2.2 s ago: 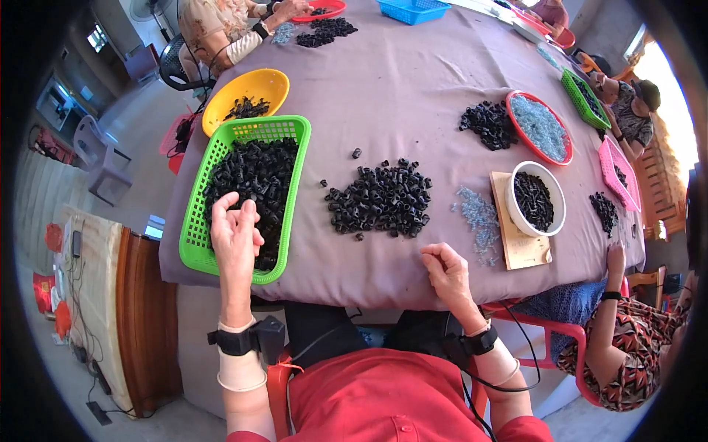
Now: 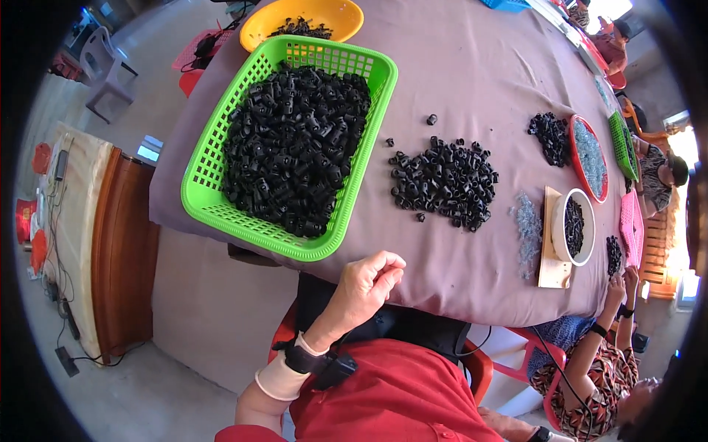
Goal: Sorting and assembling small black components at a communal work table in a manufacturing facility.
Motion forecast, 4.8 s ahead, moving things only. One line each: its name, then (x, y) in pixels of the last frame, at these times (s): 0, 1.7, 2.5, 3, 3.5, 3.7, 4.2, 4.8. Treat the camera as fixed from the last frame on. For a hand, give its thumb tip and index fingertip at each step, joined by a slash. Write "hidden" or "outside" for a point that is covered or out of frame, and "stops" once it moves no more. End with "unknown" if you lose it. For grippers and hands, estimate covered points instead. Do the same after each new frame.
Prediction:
right hand: (497, 375)/(485, 379) (448, 408)/(450, 408) (456, 409)/(451, 401) (452, 405)/(448, 400) (456, 406)/(442, 403) (452, 403)/(444, 400) (454, 365)/(457, 349) (506, 215)/(510, 213)

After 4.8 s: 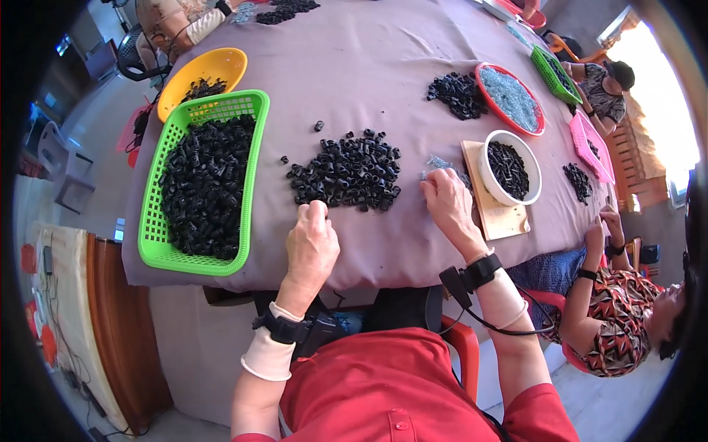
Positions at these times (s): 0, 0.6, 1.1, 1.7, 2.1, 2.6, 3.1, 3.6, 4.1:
left hand: (330, 220)/(322, 213) (328, 225)/(327, 218) (331, 229)/(328, 218) (383, 230)/(385, 221) (385, 224)/(386, 228) (380, 212)/(376, 225) (379, 216)/(375, 224) (340, 223)/(334, 215) (331, 186)/(326, 175)
right hand: (425, 184)/(429, 181) (419, 172)/(421, 169) (416, 179)/(418, 176) (392, 232)/(396, 228) (393, 231)/(396, 227) (406, 227)/(407, 215) (388, 231)/(388, 229) (384, 234)/(386, 230) (382, 237)/(384, 233)

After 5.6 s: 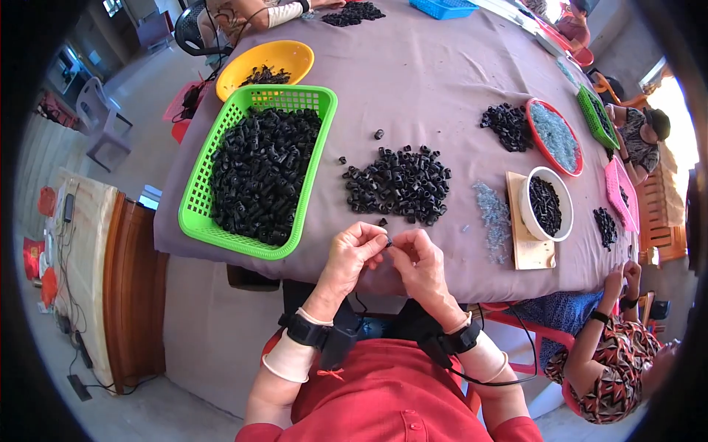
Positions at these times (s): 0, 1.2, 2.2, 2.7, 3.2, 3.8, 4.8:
small black plastic cap: (383, 222) (387, 236) (385, 237) (387, 241) (388, 237) hidden hidden
small black plastic sleeve: (388, 243) (377, 230) (378, 233) (382, 240) (383, 240) (376, 236) hidden
left hand: (383, 235)/(383, 233) (372, 229)/(373, 221) (378, 235)/(379, 228) (377, 237)/(377, 228) (380, 239)/(377, 231) (379, 237)/(377, 229) (398, 204)/(394, 188)
right hand: (392, 250)/(397, 245) (388, 241)/(386, 239) (384, 242)/(388, 239) (375, 253)/(373, 234) (378, 251)/(375, 237) (419, 248)/(418, 233) (454, 234)/(458, 229)

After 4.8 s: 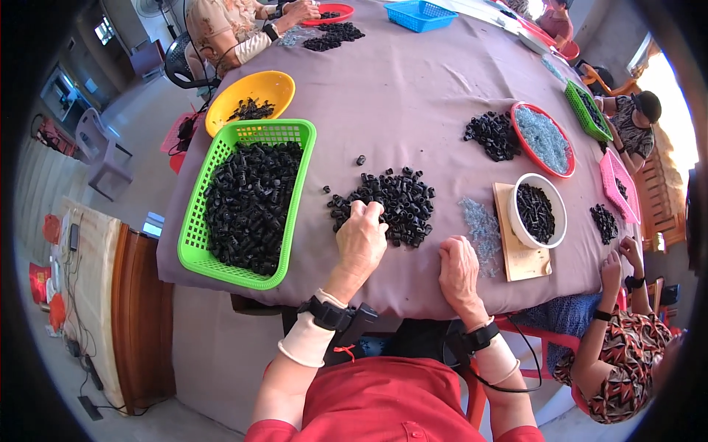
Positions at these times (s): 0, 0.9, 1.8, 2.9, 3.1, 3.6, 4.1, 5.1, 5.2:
small black plastic cap: hidden hidden hidden (401, 242) (397, 244) (384, 262) (379, 266) stops
left hand: (384, 227)/(380, 212) (371, 259)/(371, 254) (374, 258)/(378, 258) (367, 254)/(374, 254) (368, 255)/(374, 252) (373, 257)/(376, 251) (373, 261)/(378, 255) (373, 265)/(372, 251) (374, 266)/(373, 252)
right hand: (444, 251)/(446, 247) (393, 268)/(392, 264) (382, 269)/(386, 264) (401, 248)/(403, 241) (401, 249)/(402, 243) (386, 265)/(385, 260) (380, 268)/(382, 263) (369, 275)/(368, 261) (370, 276)/(368, 262)

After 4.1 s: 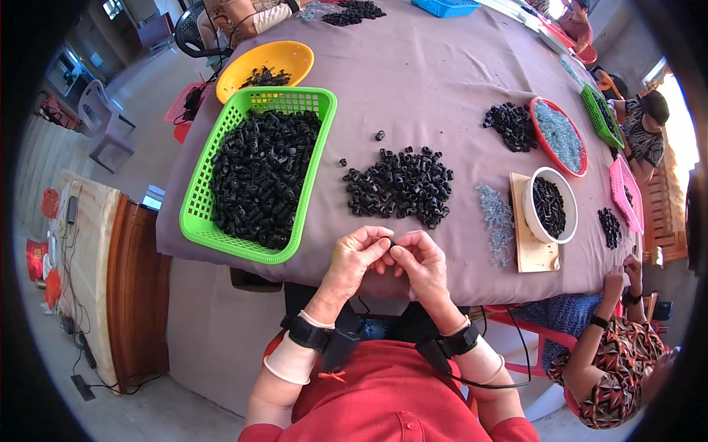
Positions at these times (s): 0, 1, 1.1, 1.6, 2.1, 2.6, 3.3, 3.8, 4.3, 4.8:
small black plastic sleeve: hidden hidden hidden hidden hidden hidden (393, 212) (400, 231) (403, 241) (402, 242)
left hand: (387, 240)/(392, 234) (387, 244)/(386, 230) (388, 246)/(386, 231) (382, 240)/(385, 233) (281, 169)/(270, 160) (391, 209)/(385, 203) (391, 216)/(388, 210) (394, 234)/(400, 226) (397, 243)/(404, 235) (398, 245)/(406, 232)
right hand: (393, 248)/(395, 243) (383, 255)/(382, 240) (383, 255)/(382, 240) (440, 234)/(445, 226) (478, 198)/(475, 189) (468, 207)/(463, 194) (456, 201)/(457, 195) (449, 220)/(445, 215) (411, 249)/(411, 245) (409, 249)/(412, 242)

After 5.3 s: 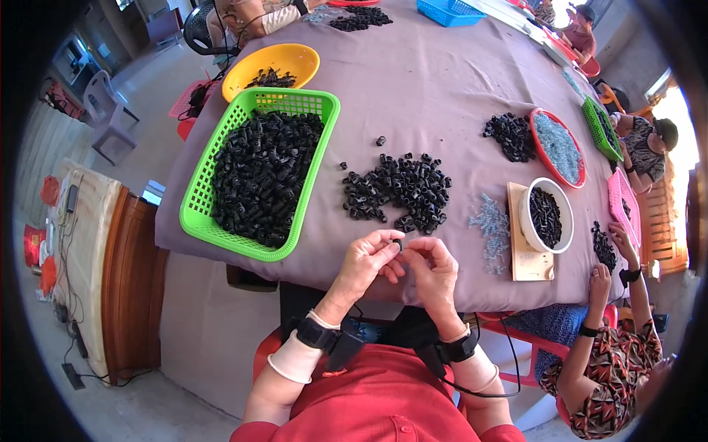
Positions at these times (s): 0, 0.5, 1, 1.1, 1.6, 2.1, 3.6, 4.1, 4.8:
small black plastic sleeve: (397, 243) (398, 247) (397, 248) (399, 248) (370, 231) (374, 235) (382, 242) (384, 241) (381, 248)
left hand: (395, 246)/(400, 237) (392, 242)/(397, 240) (392, 242)/(396, 239) (393, 243)/(397, 241) (362, 227)/(367, 223) (368, 231)/(371, 225) (375, 235)/(377, 229) (380, 239)/(384, 232) (377, 242)/(376, 233)
right hand: (406, 253)/(409, 247) (401, 252)/(407, 246) (398, 254)/(404, 242) (396, 254)/(403, 241) (385, 224)/(386, 218) (392, 248)/(388, 230) (385, 248)/(389, 244) (384, 249)/(391, 243) (374, 258)/(374, 239)

